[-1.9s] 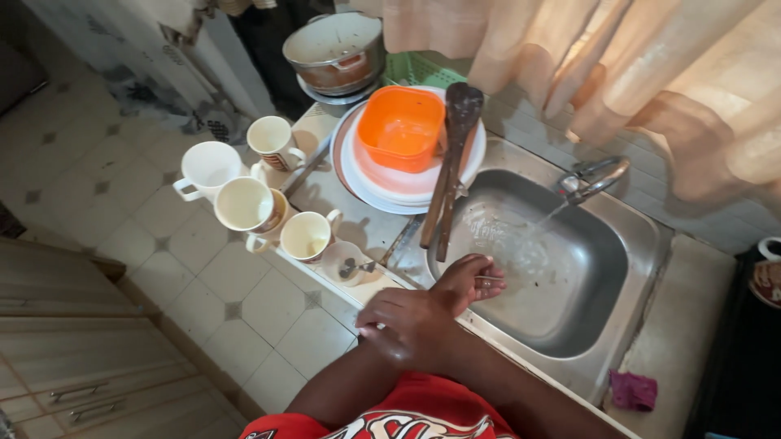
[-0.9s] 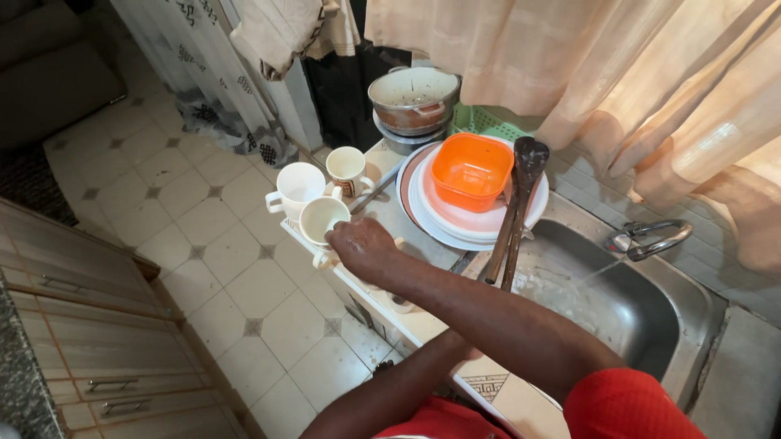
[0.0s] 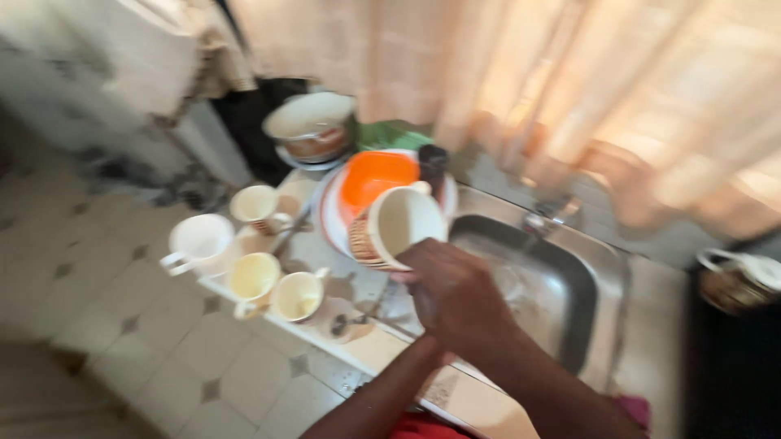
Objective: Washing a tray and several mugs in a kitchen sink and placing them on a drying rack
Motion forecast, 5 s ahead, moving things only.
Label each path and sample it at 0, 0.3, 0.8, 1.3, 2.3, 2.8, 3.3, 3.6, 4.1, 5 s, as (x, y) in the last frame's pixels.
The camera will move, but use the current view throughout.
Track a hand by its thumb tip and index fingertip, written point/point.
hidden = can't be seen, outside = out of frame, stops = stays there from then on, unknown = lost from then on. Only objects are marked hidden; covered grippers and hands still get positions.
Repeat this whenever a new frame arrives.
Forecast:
white mug with brown print: (397, 227) (550, 274) (501, 261) (511, 260) (516, 258) (507, 268) (515, 269) (502, 250) (509, 255) (515, 267)
left hand: (460, 290)/(464, 296) (501, 292)/(500, 298) (475, 259)/(472, 262) (465, 251)/(463, 256) (460, 246)/(459, 247) (498, 243)/(498, 243) (513, 238)/(530, 257) (496, 234)/(518, 249) (500, 224)/(525, 240) (519, 226)/(523, 243)
right hand: (402, 271)/(393, 273) (544, 298)/(545, 297) (501, 283)/(499, 279) (511, 280)/(509, 276) (514, 279)/(511, 275) (514, 276)/(518, 271) (519, 236)/(511, 243) (515, 233)/(515, 241) (522, 258)/(533, 239) (519, 232)/(511, 241)

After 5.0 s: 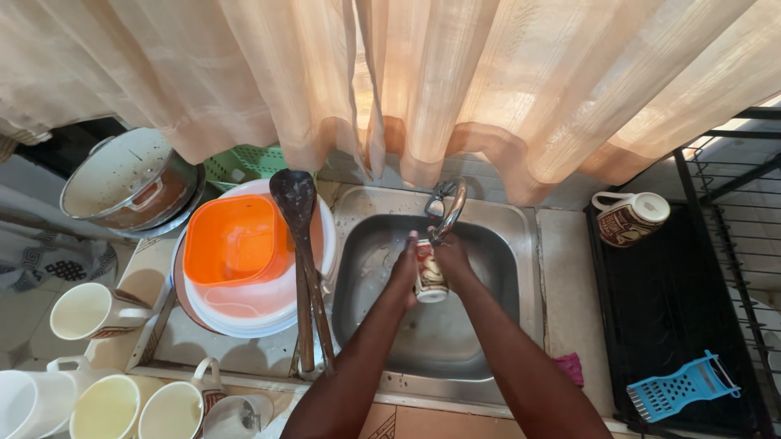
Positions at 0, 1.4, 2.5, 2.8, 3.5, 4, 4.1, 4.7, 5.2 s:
white mug with brown print: (428, 271) (425, 258) (411, 252) (416, 254) (487, 283) (658, 285) (677, 280) (682, 230) (680, 224)
left hand: (418, 231)/(429, 244) (419, 229)/(424, 231) (391, 233)/(410, 240) (390, 242)/(408, 249) (421, 287)/(422, 287) (434, 294)/(434, 297) (431, 300)/(434, 300) (429, 306)/(434, 309) (434, 308)/(437, 312)
right hand: (423, 232)/(419, 241) (429, 251)/(425, 242) (403, 269)/(420, 241) (410, 252)/(434, 234) (484, 270)/(499, 261) (652, 270)/(721, 272) (669, 268)/(736, 279) (668, 217)/(722, 212) (686, 218)/(732, 213)

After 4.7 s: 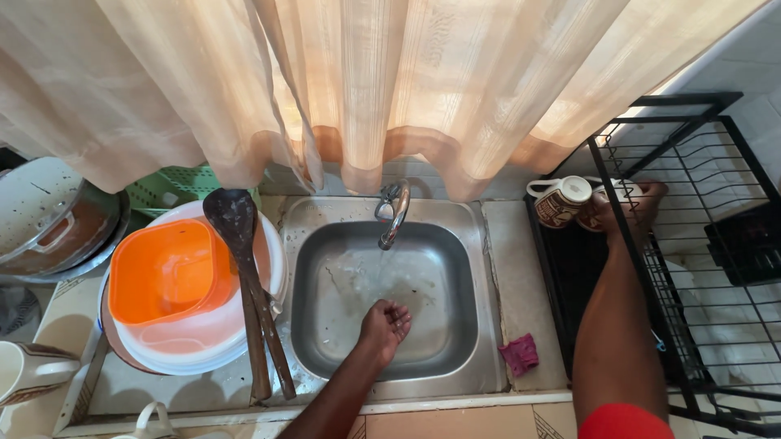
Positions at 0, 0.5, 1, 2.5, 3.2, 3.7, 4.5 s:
white mug with brown print: (146, 426) (146, 426) (146, 426) (146, 426) outside outside outside
left hand: (391, 305)/(396, 307) (396, 306)/(400, 309) (399, 309)/(400, 312) outside outside outside/(65, 438) outside
right hand: (595, 193)/(636, 184) (609, 193)/(645, 184) (545, 261)/(548, 255) outside outside outside (390, 387)/(379, 381)

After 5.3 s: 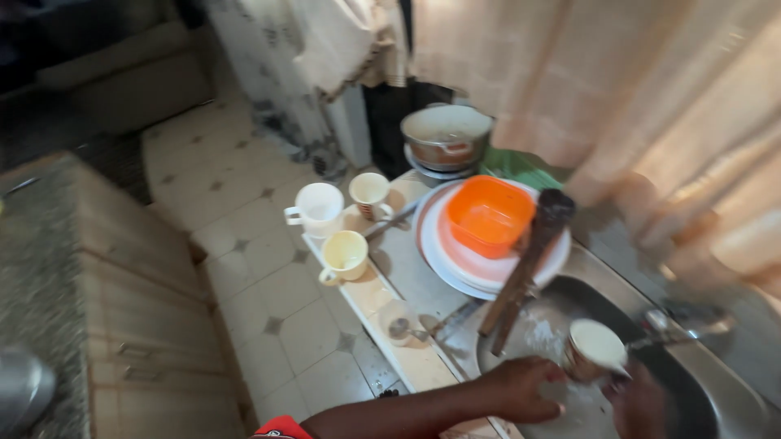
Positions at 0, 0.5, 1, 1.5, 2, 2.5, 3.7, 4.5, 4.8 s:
white mug with brown print: (593, 351) (606, 356) (619, 362) (591, 360) (599, 366) (588, 357) (591, 353) (579, 351) (589, 340)
left hand: (558, 414)/(560, 383) (549, 397)/(559, 388) (567, 404)/(565, 392) (573, 383)/(561, 360) (567, 340)/(558, 337) (576, 331)/(584, 352) (575, 326)/(587, 340) (560, 308)/(560, 313) (574, 312)/(571, 316)

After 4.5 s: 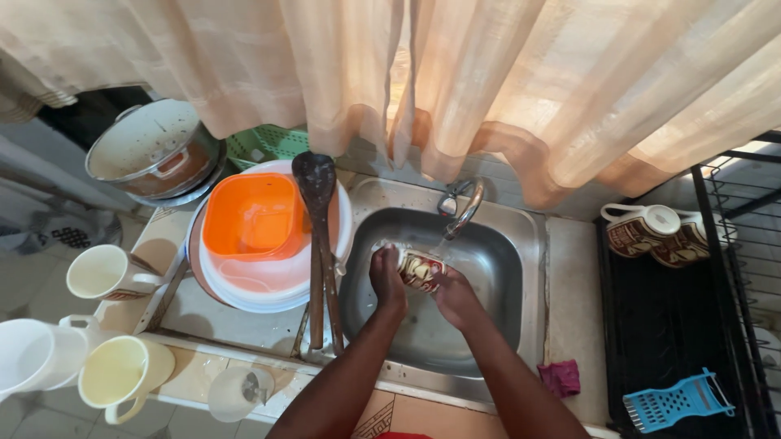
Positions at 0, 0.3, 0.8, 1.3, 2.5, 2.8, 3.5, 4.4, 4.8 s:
white mug with brown print: (420, 271) (421, 257) (428, 262) (421, 263) (419, 272) (423, 266) (426, 263) (416, 249) (428, 273)
left hand: (389, 245)/(393, 246) (400, 241)/(402, 242) (415, 242)/(419, 244) (413, 247)/(417, 240) (418, 245)/(422, 251) (413, 247)/(417, 251) (411, 235)/(423, 240) (409, 232)/(433, 239) (412, 236)/(432, 241)
right hand: (425, 265)/(419, 260) (419, 261)/(421, 258) (418, 277)/(410, 277) (412, 278)/(414, 274) (419, 284)/(416, 280) (412, 277)/(413, 276) (417, 275)/(415, 268) (409, 255)/(415, 263) (419, 233)/(429, 237)

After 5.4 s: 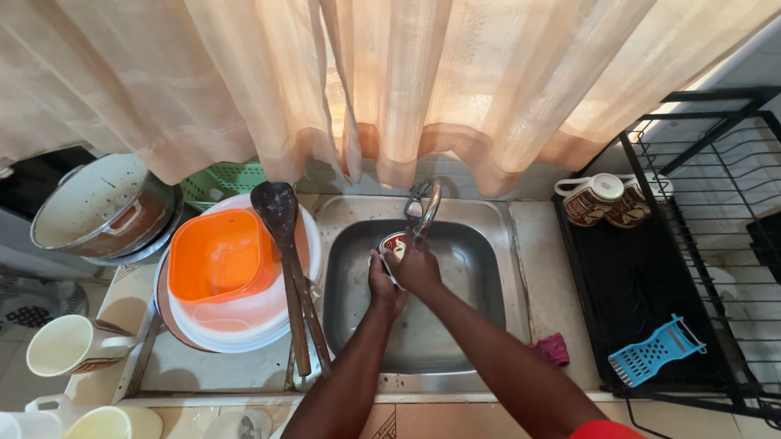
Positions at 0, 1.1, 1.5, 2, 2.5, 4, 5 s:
white mug with brown print: (394, 252) (404, 263) (396, 260) (399, 252) (402, 259) (392, 253) (406, 265)
left hand: (377, 250)/(394, 248) (395, 243)/(398, 234) (394, 244)/(408, 239) (386, 243)/(410, 242) (383, 241)/(413, 241) (383, 240)/(376, 242) (395, 245)/(404, 252)
right hand: (386, 248)/(405, 243) (418, 246)/(412, 233) (403, 262)/(399, 243) (407, 274)/(411, 263) (417, 240)/(418, 239) (409, 260)/(417, 239) (399, 257)/(401, 255)

